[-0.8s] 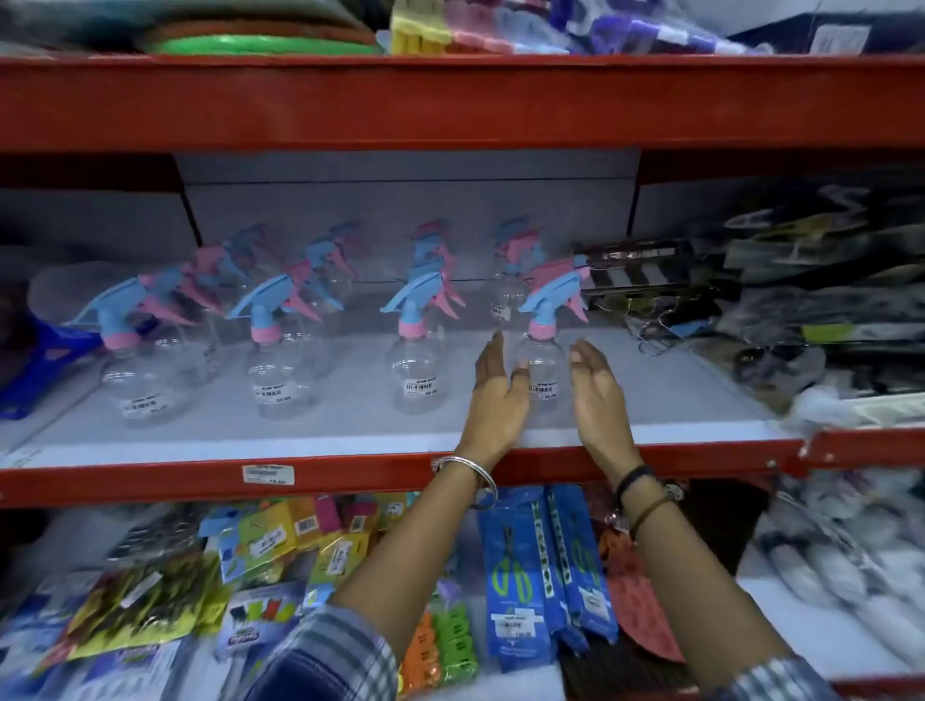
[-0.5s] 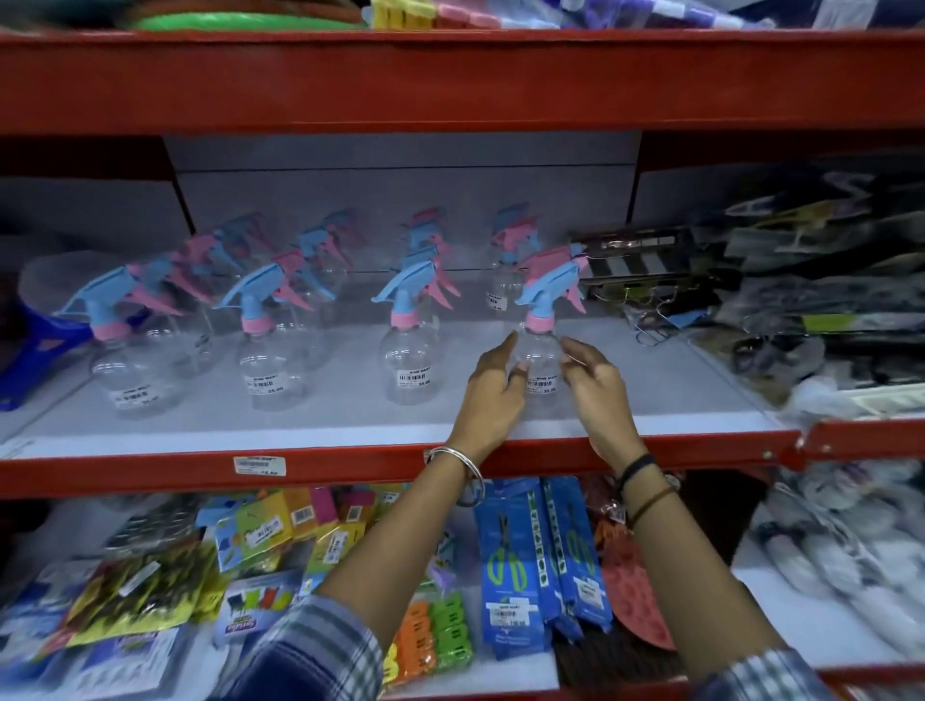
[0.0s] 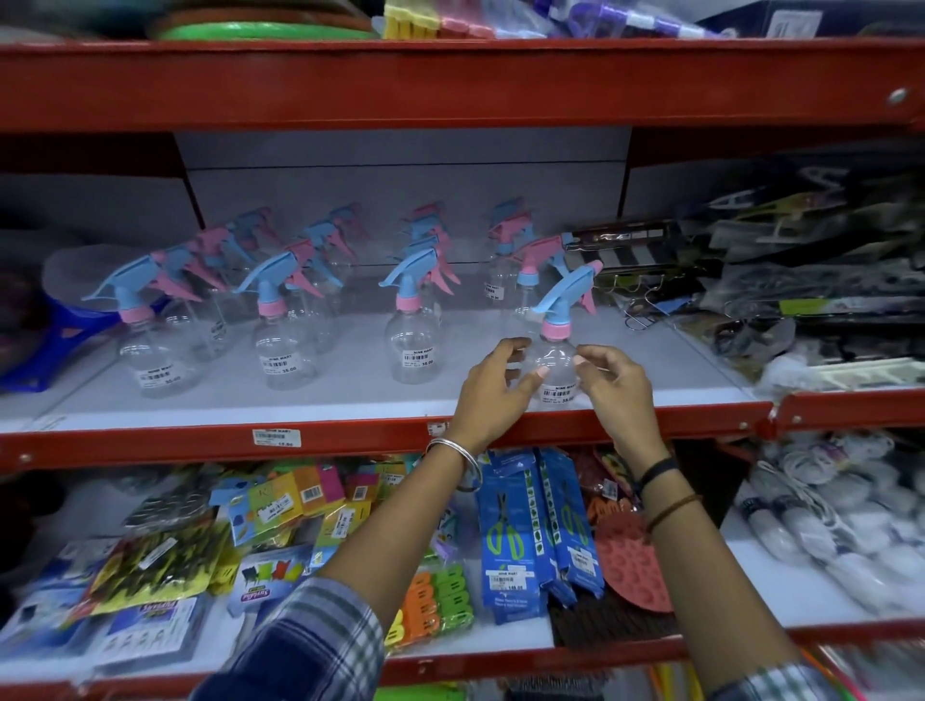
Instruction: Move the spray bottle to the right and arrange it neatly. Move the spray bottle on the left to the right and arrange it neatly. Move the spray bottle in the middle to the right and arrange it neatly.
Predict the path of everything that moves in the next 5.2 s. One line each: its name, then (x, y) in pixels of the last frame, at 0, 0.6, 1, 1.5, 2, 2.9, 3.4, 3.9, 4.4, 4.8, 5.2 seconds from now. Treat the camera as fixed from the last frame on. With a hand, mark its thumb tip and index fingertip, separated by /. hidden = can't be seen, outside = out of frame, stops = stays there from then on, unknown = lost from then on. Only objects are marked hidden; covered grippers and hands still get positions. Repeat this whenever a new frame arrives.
clear spray bottle with blue head and pink trigger: (410, 319) (410, 319) (409, 317) (417, 345) (397, 352) stops
clear spray bottle with blue head and pink trigger: (277, 324) (277, 324) (277, 324) (277, 324) (277, 324) (269, 342) (244, 356) stops
clear spray bottle with blue head and pink trigger: (144, 328) (144, 328) (144, 328) (144, 328) (144, 328) (144, 328) (144, 328) (144, 328) (117, 353) (99, 360) (102, 361)
left hand: (549, 367)/(532, 340) (379, 323)/(378, 313) (388, 329)/(397, 319) (390, 359)/(396, 343) (270, 348)/(282, 337) (175, 317)/(254, 335) (93, 341)/(182, 339) (20, 311)/(114, 321) outside/(89, 342) outside/(50, 348) outside/(67, 350)
right hand: (575, 355)/(573, 348) (480, 353)/(465, 340) (458, 307)/(433, 323) (474, 338)/(445, 349) (377, 362)/(363, 338) (314, 327)/(300, 340) (246, 353)/(260, 334) (105, 308)/(147, 312) (79, 333)/(129, 345) (72, 348)/(122, 353) (75, 352)/(111, 373)

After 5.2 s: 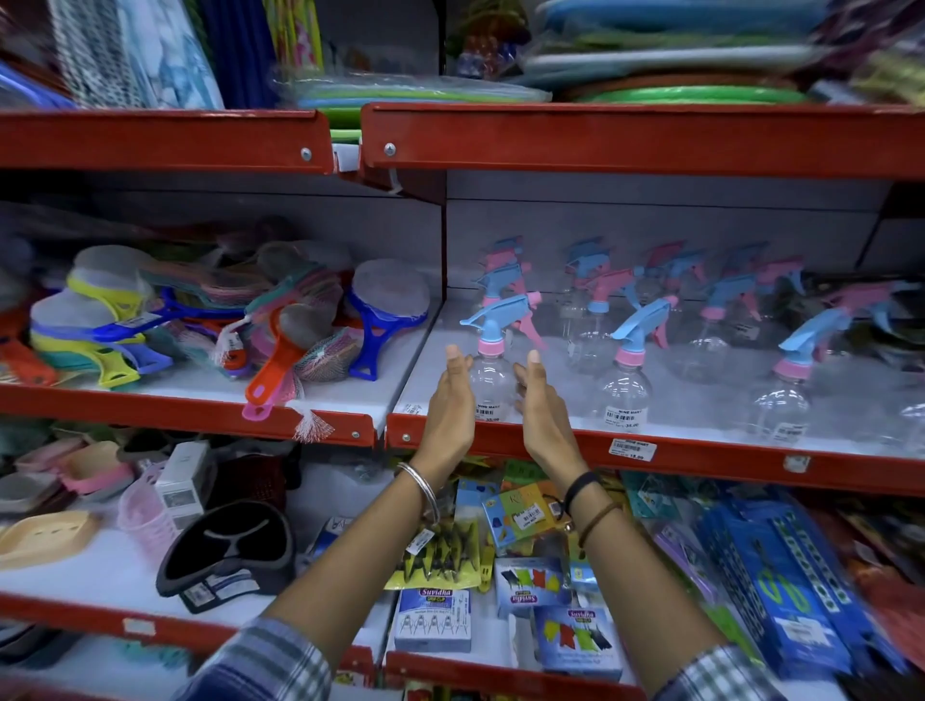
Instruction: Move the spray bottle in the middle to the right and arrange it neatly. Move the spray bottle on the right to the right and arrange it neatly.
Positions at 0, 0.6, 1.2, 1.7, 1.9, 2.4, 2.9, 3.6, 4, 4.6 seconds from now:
clear spray bottle with blue head and pink trigger: (918, 409) (918, 409) (918, 409) (918, 409) (918, 409) (918, 409) (918, 409) (918, 409) (918, 409) outside
left hand: (455, 347)/(477, 349) (468, 364)/(469, 344) (616, 372)/(595, 371) (602, 358)/(594, 364) (603, 369)/(597, 362) (778, 401)/(753, 390) (793, 381)/(752, 380) (800, 393)/(750, 378) outside outside
right hand: (533, 352)/(505, 372) (557, 367)/(530, 357) (686, 368)/(641, 370) (684, 383)/(637, 384) (699, 392)/(656, 385) (879, 383)/(817, 374) (890, 396)/(803, 393) outside/(852, 394) outside outside

